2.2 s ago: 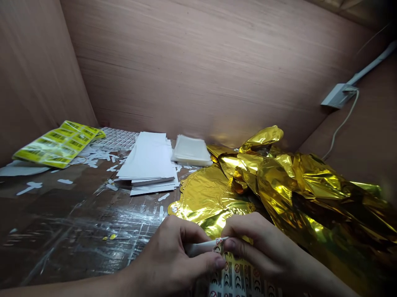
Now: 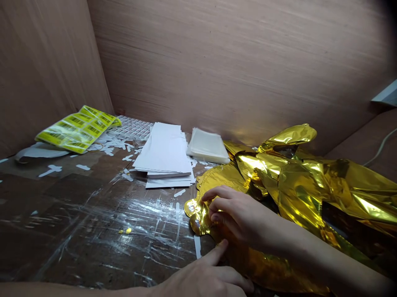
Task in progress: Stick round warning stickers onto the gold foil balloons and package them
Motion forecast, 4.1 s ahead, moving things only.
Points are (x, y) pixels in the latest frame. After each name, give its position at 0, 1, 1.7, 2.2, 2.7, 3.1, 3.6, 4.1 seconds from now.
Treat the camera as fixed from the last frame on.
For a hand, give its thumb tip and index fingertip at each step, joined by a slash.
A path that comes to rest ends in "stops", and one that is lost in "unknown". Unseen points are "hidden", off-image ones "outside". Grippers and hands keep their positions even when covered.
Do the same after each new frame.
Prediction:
gold foil balloon: (239, 231) (239, 231) (239, 231) (239, 231) (239, 231) (239, 231) (242, 220) (246, 213)
right hand: (213, 214)/(212, 224) (211, 212)/(211, 221) (210, 219)/(209, 219) (204, 202)/(203, 198) unknown

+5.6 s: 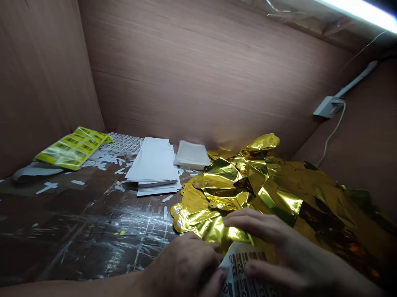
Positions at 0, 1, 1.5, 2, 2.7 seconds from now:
sheet of warning stickers: (242, 274) (231, 290) (226, 290) (229, 294) (228, 295)
left hand: (218, 273)/(219, 276) (226, 279)/(206, 287) (224, 289)/(217, 287) (231, 293)/(215, 282) (227, 275)/(208, 286)
right hand: (248, 260)/(231, 221) (233, 257)/(234, 275) (230, 267)/(225, 273) (235, 269)/(231, 279) (236, 260)/(234, 278)

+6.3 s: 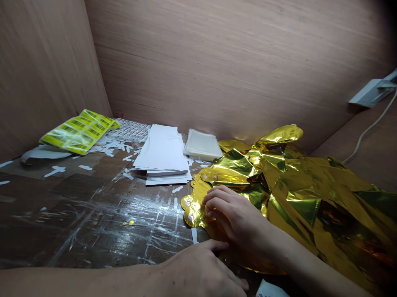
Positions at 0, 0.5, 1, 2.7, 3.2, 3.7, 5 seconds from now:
sheet of warning stickers: hidden hidden (271, 293) hidden outside hidden outside
gold foil balloon: (226, 223) (226, 223) (226, 223) (231, 202) (229, 207) (224, 204) (228, 212)
right hand: (213, 210)/(209, 219) (209, 208)/(206, 215) (204, 206)/(203, 209) (269, 236)/(260, 238) (255, 238)/(249, 246) (246, 230)/(266, 250) (253, 245)/(251, 249)

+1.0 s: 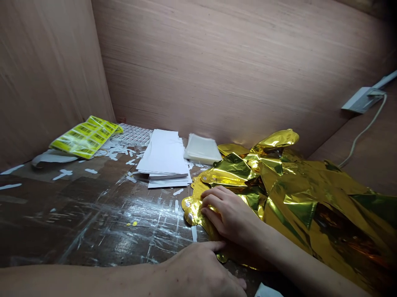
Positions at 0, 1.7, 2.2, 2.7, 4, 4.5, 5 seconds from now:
sheet of warning stickers: (268, 291) hidden outside hidden outside (269, 295) (268, 286)
gold foil balloon: (226, 223) (230, 204) (228, 209) (222, 205) (226, 212) (252, 185) (262, 178)
right hand: (204, 208)/(203, 210) (265, 235)/(257, 238) (252, 238)/(247, 246) (243, 230)/(263, 249) (250, 244)/(248, 248) (277, 186)/(276, 182) (267, 209)/(262, 202)

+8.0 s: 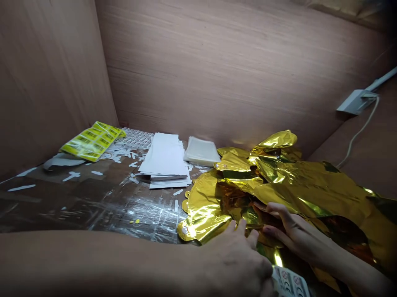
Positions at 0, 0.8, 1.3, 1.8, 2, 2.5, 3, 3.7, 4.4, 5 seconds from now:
sheet of warning stickers: (288, 283) hidden hidden hidden (294, 287) outside outside outside (293, 289) (289, 291)
gold foil balloon: (220, 214) (220, 214) (220, 214) (220, 214) (220, 214) (220, 214) (220, 214) (230, 225) (225, 211) (225, 209)
left hand: (272, 291)/(252, 279) (269, 283)/(258, 257) (266, 278)/(260, 267) (264, 283)/(256, 273) (266, 286)/(260, 272) (279, 296)/(264, 277) outside outside/(265, 292) (262, 275)/(259, 255) (257, 278)/(257, 258)
right hand: (267, 224)/(265, 212) (201, 220)/(202, 229) (198, 222)/(200, 229) (197, 227)/(196, 228) (195, 226)/(195, 222) (239, 208)/(233, 210) (285, 294)/(264, 260) (283, 242)/(273, 242) (266, 245)/(260, 236) (267, 238)/(256, 233)

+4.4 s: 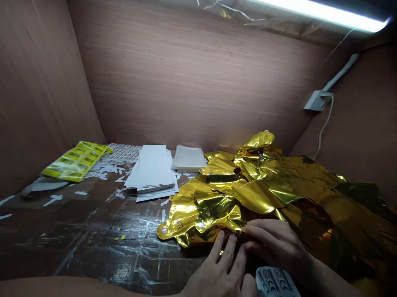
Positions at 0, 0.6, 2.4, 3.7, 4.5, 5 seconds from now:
sheet of warning stickers: (276, 282) (275, 285) (265, 277) (276, 255) (294, 237) (279, 229)
gold foil balloon: (208, 214) (209, 213) (241, 176) (248, 178) (243, 169) (243, 169)
left hand: (248, 274)/(246, 254) (245, 278)/(245, 258) (237, 273)/(240, 257) (305, 250)/(301, 248) (305, 222)/(298, 223) (277, 199)/(273, 206)
right hand: (249, 243)/(243, 234) (249, 236)/(239, 232) (257, 187)/(263, 187) (276, 136)/(267, 155) (286, 133)/(276, 150) (282, 190)/(279, 197)

